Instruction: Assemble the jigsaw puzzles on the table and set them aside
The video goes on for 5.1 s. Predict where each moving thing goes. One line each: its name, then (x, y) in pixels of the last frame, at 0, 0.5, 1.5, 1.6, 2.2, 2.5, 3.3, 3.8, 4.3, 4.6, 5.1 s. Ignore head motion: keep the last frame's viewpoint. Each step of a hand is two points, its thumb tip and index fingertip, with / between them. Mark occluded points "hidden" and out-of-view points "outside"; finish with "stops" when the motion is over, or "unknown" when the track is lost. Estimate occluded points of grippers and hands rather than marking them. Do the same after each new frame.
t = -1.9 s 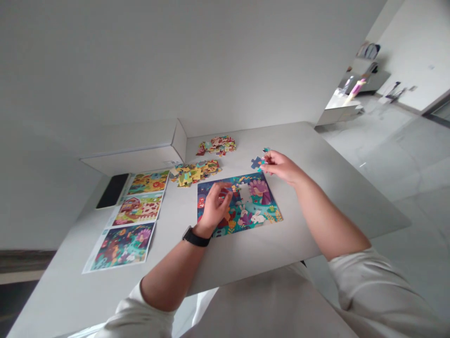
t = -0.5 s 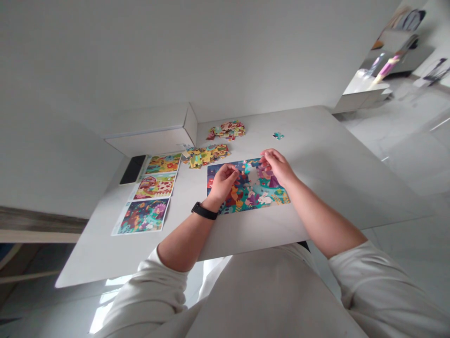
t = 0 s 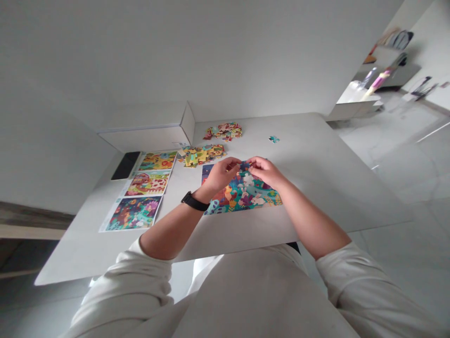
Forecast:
teal puzzle piece: (274, 139) (274, 139) (274, 139) (274, 139) (274, 139) (274, 139) (274, 139) (274, 139) (272, 139) (268, 139) (253, 162)
left hand: (240, 166)/(240, 165) (245, 175)/(247, 165) (242, 177)/(247, 173) (243, 177)/(248, 174) (241, 174)/(243, 169) (242, 176)/(242, 172) (244, 176)/(246, 169) (243, 175)/(245, 168) (241, 171)/(244, 163) (241, 170)/(242, 161) (232, 164)/(235, 156)
right hand: (246, 170)/(245, 165) (250, 166)/(250, 161) (257, 169)/(254, 166) (258, 169)/(254, 166) (255, 172)/(251, 169) (253, 175)/(249, 174) (251, 175)/(248, 176) (270, 148)/(267, 146) (271, 144)/(274, 140) (267, 142)/(271, 138) (253, 163)/(256, 158)

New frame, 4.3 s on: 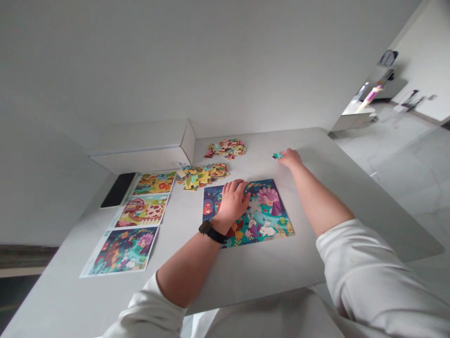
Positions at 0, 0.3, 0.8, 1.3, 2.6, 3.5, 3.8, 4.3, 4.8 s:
teal puzzle piece: (277, 156) (274, 157) (261, 186) (254, 194) (253, 194) (255, 203) stops
left hand: (247, 193)/(250, 184) (247, 192)/(248, 183) (238, 187)/(241, 179) (249, 197)/(247, 191) (246, 196)/(247, 191) (249, 205)/(253, 203) (248, 203)/(254, 203) (252, 208)/(253, 207) (253, 208)/(257, 202)
right hand: (276, 160)/(279, 156) (273, 160)/(277, 156) (261, 187)/(263, 179) (258, 196)/(257, 188) (256, 198)/(255, 190) (258, 204)/(257, 200) (258, 203)/(257, 199) (258, 204)/(258, 204) (259, 204)/(258, 205)

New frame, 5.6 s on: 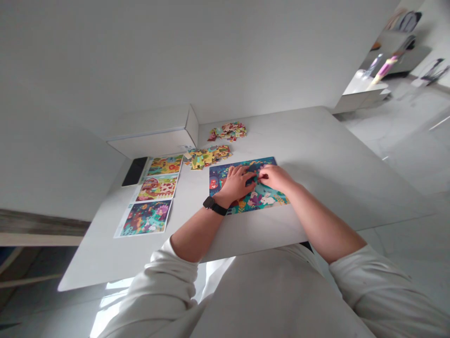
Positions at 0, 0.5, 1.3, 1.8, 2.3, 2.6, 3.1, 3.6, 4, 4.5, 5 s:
dark blue forest jigsaw puzzle: (250, 185) (250, 185) (247, 184) (278, 165) (279, 137) (278, 132) (278, 130) stops
pile of yellow-green puzzle pieces: (208, 156) (208, 156) (208, 156) (208, 156) (208, 156) (208, 156) (208, 156) (208, 156) (208, 156) (202, 160) (216, 161)
left hand: (255, 183)/(256, 175) (233, 162)/(237, 156) (224, 209)/(227, 196) (260, 187)/(260, 175) (265, 153)/(265, 147) (265, 148)/(264, 142) (265, 143)/(264, 138) (260, 151)/(260, 140) (203, 164)/(198, 151) (197, 173)/(200, 154) (214, 171)/(218, 154)
right hand: (260, 180)/(260, 180) (260, 180)/(258, 182) (270, 203)/(260, 192) (303, 183)/(293, 174) (300, 151)/(295, 147) (298, 144)/(293, 141) (298, 141)/(293, 138) (282, 145)/(275, 138) (236, 154)/(231, 144) (215, 170)/(202, 156) (234, 166)/(224, 159)

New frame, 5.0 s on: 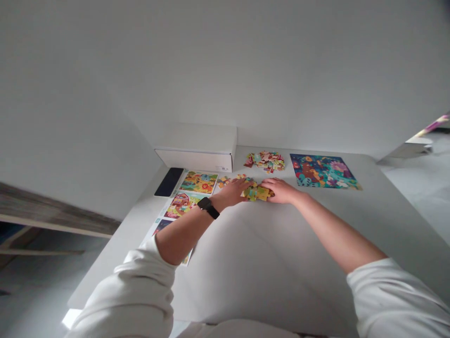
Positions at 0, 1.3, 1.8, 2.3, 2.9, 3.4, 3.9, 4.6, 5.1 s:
pile of yellow-green puzzle pieces: (251, 190) (265, 188) (263, 187) (259, 186) (266, 186) stops
yellow corner puzzle piece: hidden (273, 189) (275, 188) (275, 189) (284, 206) (279, 214) (281, 218) stops
left hand: (245, 199)/(253, 182) (264, 198)/(259, 176) (266, 206)/(266, 199) (256, 207)/(253, 197) (272, 204)/(267, 196) (275, 220)/(266, 217) (278, 223)/(269, 219) stops
right hand: (267, 198)/(257, 188) (277, 198)/(275, 182) (287, 198)/(286, 186) (276, 195)/(276, 185) (287, 215)/(289, 199) (282, 225)/(284, 204) (287, 217)/(285, 211) (287, 217)/(287, 210) (289, 214)/(289, 211)

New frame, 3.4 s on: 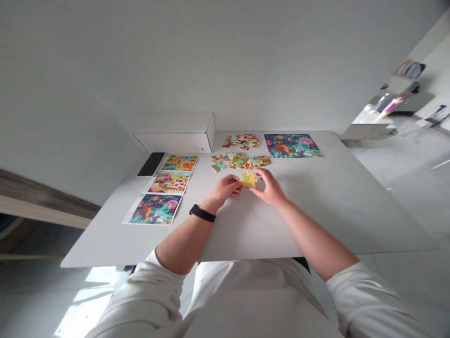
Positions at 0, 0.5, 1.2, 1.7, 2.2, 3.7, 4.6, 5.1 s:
yellow corner puzzle piece: (248, 179) (251, 183) (251, 183) (252, 184) (250, 178) (252, 208) stops
left hand: (245, 183)/(238, 183) (247, 185)/(241, 185) (248, 183)/(241, 186) (248, 184)/(243, 187) (241, 178)/(237, 178) (248, 205)/(247, 199) (221, 172)/(220, 170) (231, 182)/(233, 180)
right hand: (252, 188)/(252, 170) (255, 180)/(256, 178) (255, 181)/(257, 177) (258, 178)/(259, 178) (253, 183)/(250, 176) (258, 200)/(256, 202) (264, 191)/(263, 192) (264, 191)/(262, 193)

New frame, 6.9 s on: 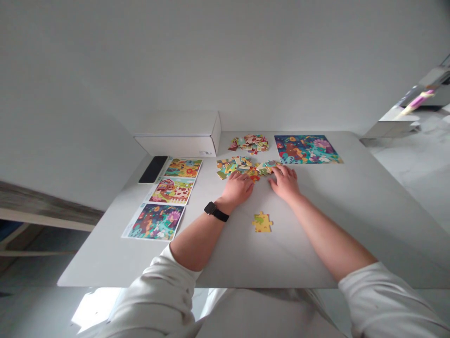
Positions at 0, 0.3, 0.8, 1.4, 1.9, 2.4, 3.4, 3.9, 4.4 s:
yellow corner puzzle piece: (262, 223) (262, 223) (262, 223) (262, 223) (262, 223) (262, 223) (262, 225) (265, 241) (264, 240)
green puzzle piece: hidden hidden (259, 178) (260, 177) (260, 175) (262, 180) (280, 186) (278, 189) (276, 190)
left hand: (252, 184)/(254, 186) (252, 186)/(254, 183) (254, 189)/(258, 183) (252, 188)/(255, 182) (253, 186)/(254, 179) (249, 187)/(252, 177) (262, 235)/(269, 225) (265, 254)/(272, 243) (243, 194)/(244, 185)
right hand: (271, 179)/(270, 169) (267, 182)/(264, 173) (268, 181)/(262, 177) (267, 181)/(267, 177) (266, 183)/(260, 178) (266, 185)/(261, 179) (281, 192)/(276, 188) stops

